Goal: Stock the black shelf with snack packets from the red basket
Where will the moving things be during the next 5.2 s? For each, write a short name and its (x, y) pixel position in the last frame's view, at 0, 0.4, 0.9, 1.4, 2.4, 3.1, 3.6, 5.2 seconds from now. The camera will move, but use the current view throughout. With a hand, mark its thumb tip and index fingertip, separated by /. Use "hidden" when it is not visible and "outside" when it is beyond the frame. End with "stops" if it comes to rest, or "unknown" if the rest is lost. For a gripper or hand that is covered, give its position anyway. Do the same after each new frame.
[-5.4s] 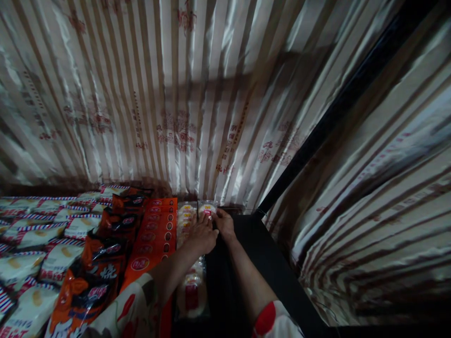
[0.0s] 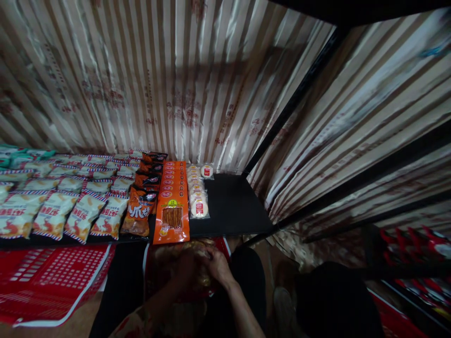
round rice cracker packet with red label: (202, 256) (206, 256) (214, 245) (216, 230) (226, 208) (219, 191) (214, 182) (209, 177)
left hand: (196, 258)/(199, 256) (199, 258)/(199, 256) (207, 247)/(208, 244) (207, 232)/(209, 230) (219, 215)/(220, 209) (220, 201)/(218, 191) (220, 188)/(217, 183) (220, 183)/(218, 179)
right hand: (204, 256)/(199, 251) (209, 248)/(207, 243) (220, 236)/(220, 229) (223, 230)/(220, 225) (233, 209)/(231, 209) (225, 191)/(224, 190) (220, 182)/(218, 182) (216, 180)/(216, 177)

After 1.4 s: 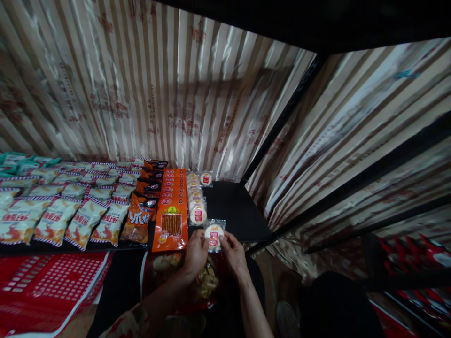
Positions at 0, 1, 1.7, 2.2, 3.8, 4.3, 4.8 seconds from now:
round rice cracker packet with red label: (214, 237) (224, 215) (218, 198) (213, 189) (207, 184) stops
left hand: (206, 239)/(207, 237) (218, 222)/(219, 216) (219, 208)/(216, 198) (218, 196)/(215, 191) (218, 191)/(217, 186) unknown
right hand: (221, 237)/(219, 232) (231, 216)/(229, 216) (224, 198)/(223, 198) (218, 189)/(217, 189) (215, 188)/(215, 184) (218, 201)/(217, 196) (222, 232)/(219, 224)

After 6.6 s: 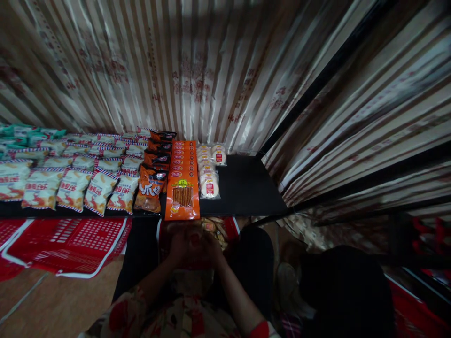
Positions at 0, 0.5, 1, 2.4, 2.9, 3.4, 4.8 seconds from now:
round rice cracker packet with red label: (195, 241) (203, 234) (206, 235) (235, 213) (241, 196) (237, 182) (224, 162)
left hand: (188, 236)/(189, 229) (196, 239)/(196, 237) (201, 242)/(200, 233) (221, 211)/(223, 201) (237, 202)/(236, 193) (237, 193)/(235, 182) (232, 170)/(229, 165)
right hand: (201, 238)/(200, 236) (209, 240)/(207, 243) (212, 242)/(217, 233) (241, 211)/(239, 207) (247, 195)/(246, 194) (242, 181)/(242, 181) (229, 162)/(228, 162)

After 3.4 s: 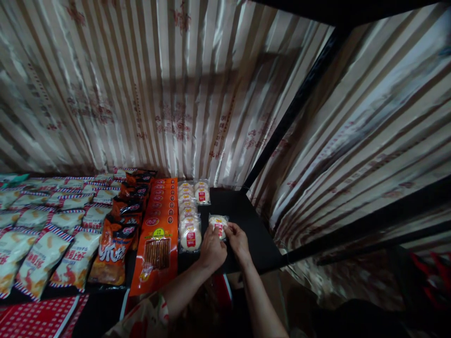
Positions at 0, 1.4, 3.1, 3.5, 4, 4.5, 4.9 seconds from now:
round rice cracker packet with red label: (218, 227) (205, 202) stops
left hand: (219, 243)/(217, 227) (214, 211)/(211, 205) (207, 314)/(212, 290) (173, 323)/(180, 312) (157, 328)/(155, 319) unknown
right hand: (224, 226)/(225, 225) (211, 201)/(210, 201) (204, 292)/(203, 277) (181, 315)/(176, 304) (173, 333)/(170, 325) (174, 323)/(169, 326) (174, 311)/(171, 313)

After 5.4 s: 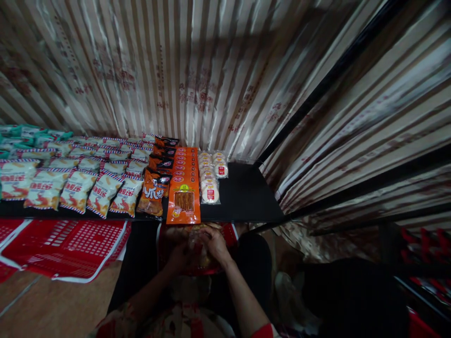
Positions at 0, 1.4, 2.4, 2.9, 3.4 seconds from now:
round rice cracker packet with red label: (197, 242) (232, 217) (238, 199) (235, 188) (230, 181)
left hand: (194, 251)/(195, 246) (224, 223)/(225, 222) (231, 209)/(231, 202) (236, 202)/(235, 194) (237, 190)/(233, 182)
right hand: (201, 234)/(198, 233) (241, 214)/(238, 210) (245, 197)/(243, 196) (242, 187)/(240, 186) (236, 179)/(235, 179)

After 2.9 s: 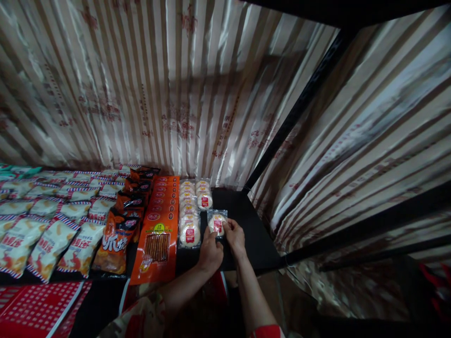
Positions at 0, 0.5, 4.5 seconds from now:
round rice cracker packet with red label: (218, 224) (211, 215) (205, 209)
left hand: (218, 244)/(217, 233) (219, 228)/(215, 216) (144, 295)/(151, 290)
right hand: (225, 223)/(224, 221) (219, 213)/(218, 212) (155, 290)/(152, 295)

